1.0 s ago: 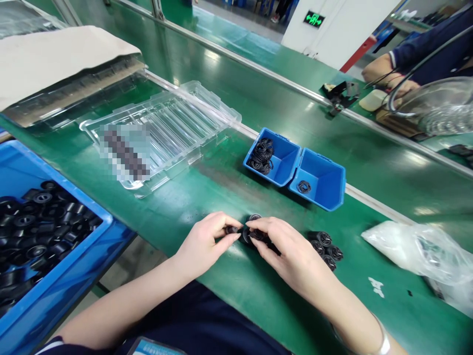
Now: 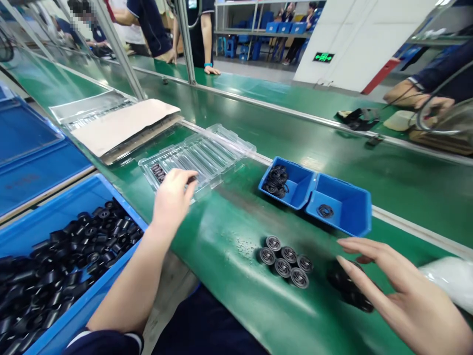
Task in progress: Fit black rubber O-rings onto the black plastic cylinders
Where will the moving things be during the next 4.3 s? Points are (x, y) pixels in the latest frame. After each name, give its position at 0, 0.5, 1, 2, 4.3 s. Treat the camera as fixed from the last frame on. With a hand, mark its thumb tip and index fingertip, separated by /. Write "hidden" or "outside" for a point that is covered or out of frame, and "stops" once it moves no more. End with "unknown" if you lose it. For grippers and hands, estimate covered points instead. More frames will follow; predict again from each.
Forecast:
small black cylindrical insert: (192, 178) (190, 192) (190, 192) hidden hidden
batch of black cylinders with O-rings: (285, 261) (285, 261) (315, 320) outside hidden
cluster of round black plastic parts: (350, 284) (370, 295) outside hidden hidden
left hand: (196, 184)/(199, 177) (256, 246)/(259, 207) outside/(371, 310) unknown
right hand: (342, 265)/(337, 246) (349, 298)/(353, 263) outside/(359, 313) outside unknown

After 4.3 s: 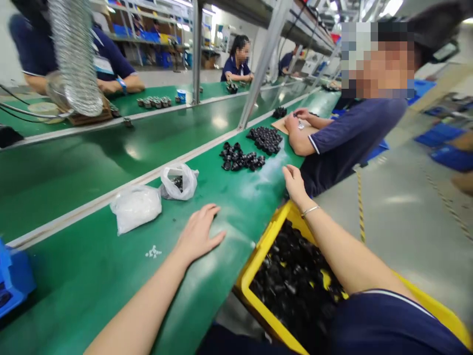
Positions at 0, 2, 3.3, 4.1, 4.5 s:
handful of angled black plastic covers: hidden (273, 244) (273, 250) outside outside
left hand: (223, 233)/(222, 211) (189, 336)/(194, 297) (188, 323)/(182, 274) (87, 341)/(3, 311) (83, 339)/(18, 299)
right hand: (283, 173)/(286, 167) (270, 246)/(275, 234) (272, 226)/(266, 207) (41, 354)/(5, 333) (37, 337)/(14, 315)

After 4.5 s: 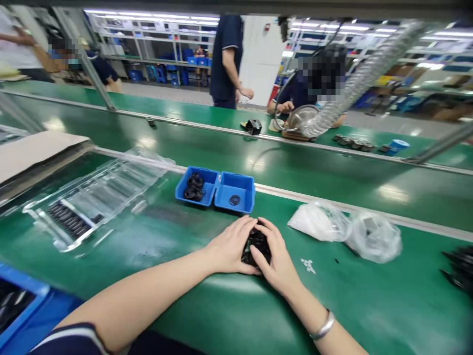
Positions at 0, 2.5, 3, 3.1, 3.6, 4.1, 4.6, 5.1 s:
handful of angled black plastic covers: (256, 247) (257, 237) stops
clear plastic tray: (102, 197) (102, 197) (102, 197) (102, 197) (102, 197) (89, 188) (50, 202) (57, 209)
right hand: (253, 246)/(253, 226) (211, 260)/(206, 249) (234, 243)/(232, 236) (234, 245)/(232, 237) (163, 244)/(155, 228) (105, 223)/(101, 205) (91, 232)/(85, 211) (104, 270)/(92, 239)

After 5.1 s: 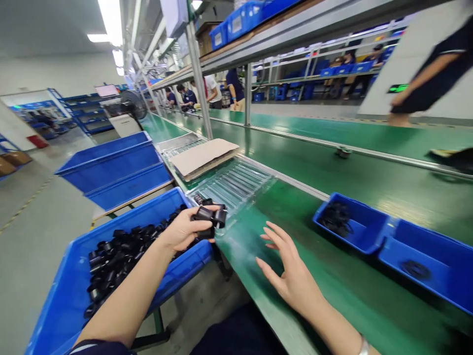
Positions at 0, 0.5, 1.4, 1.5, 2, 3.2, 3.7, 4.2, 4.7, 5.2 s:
black plastic cylinder: hidden (392, 315) (379, 301) (376, 292) (348, 274) (335, 265) stops
black plastic cylinder: hidden outside (397, 321) (387, 321) (377, 289) (354, 278) stops
black plastic cylinder: (220, 217) (344, 268) (348, 273) (334, 263) (318, 267) hidden (382, 294) (365, 295) (373, 291) (373, 291)
black plastic cylinder: (205, 215) (344, 287) (343, 284) (331, 275) (317, 286) (331, 322) (314, 289) (310, 284) (336, 318) (398, 326)
black plastic cylinder: (205, 233) (333, 313) (334, 314) (324, 303) (306, 311) (313, 351) (306, 320) (303, 314) outside (316, 320)
black plastic cylinder: hidden hidden hidden hidden (290, 279) (301, 307) (289, 284) (287, 280) (309, 312) (297, 290)
left hand: (211, 223)/(216, 208) (355, 311)/(356, 286) (349, 302)/(350, 282) (340, 293)/(339, 274) (324, 313)/(329, 296) outside/(358, 346) (325, 316)/(329, 298) (320, 308)/(324, 294) outside/(353, 354) (327, 302)/(331, 301)
right hand: (263, 260)/(265, 231) (381, 327)/(387, 302) (368, 308)/(357, 283) (378, 299)/(358, 282) (349, 275)/(340, 270) (335, 325)/(315, 290) (397, 290)/(370, 277) (362, 303)/(359, 284) outside/(323, 318) (392, 331)/(379, 297)

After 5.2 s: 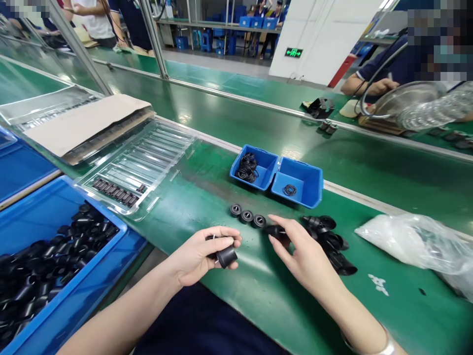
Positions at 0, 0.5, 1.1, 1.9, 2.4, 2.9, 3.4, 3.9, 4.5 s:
black plastic cylinder: (275, 232) (271, 222) stops
black plastic cylinder: (227, 256) (229, 248) (289, 232) (284, 232) (279, 227) (274, 223) (269, 219) stops
black plastic cylinder: (212, 241) (216, 238) (214, 242) (234, 235) (217, 226) (230, 233) (247, 241) (243, 244) (238, 241)
black plastic cylinder: hidden hidden (229, 247) (240, 240) (225, 228) (234, 233) (246, 238) (261, 245) (266, 244)
left hand: (233, 239)/(239, 235) (238, 231)/(240, 230) (235, 237)/(235, 232) (246, 249)/(257, 231) (232, 237)/(240, 220) unknown
right hand: (274, 235)/(268, 216) (244, 269)/(223, 249) (296, 232)/(286, 221) (268, 235)/(268, 214) (250, 228)/(256, 216) (258, 231)/(268, 214) (261, 261)/(262, 232) (259, 260)/(268, 238) (264, 255)/(268, 237)

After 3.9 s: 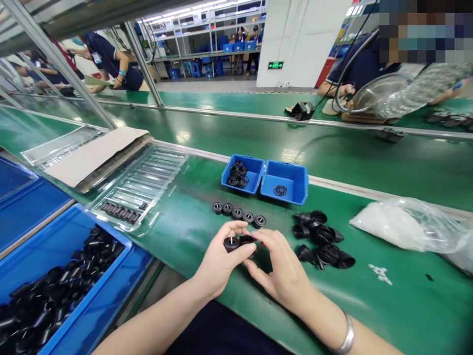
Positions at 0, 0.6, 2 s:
black plastic cylinder: (231, 244) (229, 243) (212, 216)
black plastic cylinder: (248, 244) (254, 243) (222, 220)
left hand: (254, 246)/(247, 226) (230, 231)/(238, 231) (216, 223)/(216, 202)
right hand: (250, 259)/(251, 235) (255, 254)/(254, 235) (228, 228)/(220, 217)

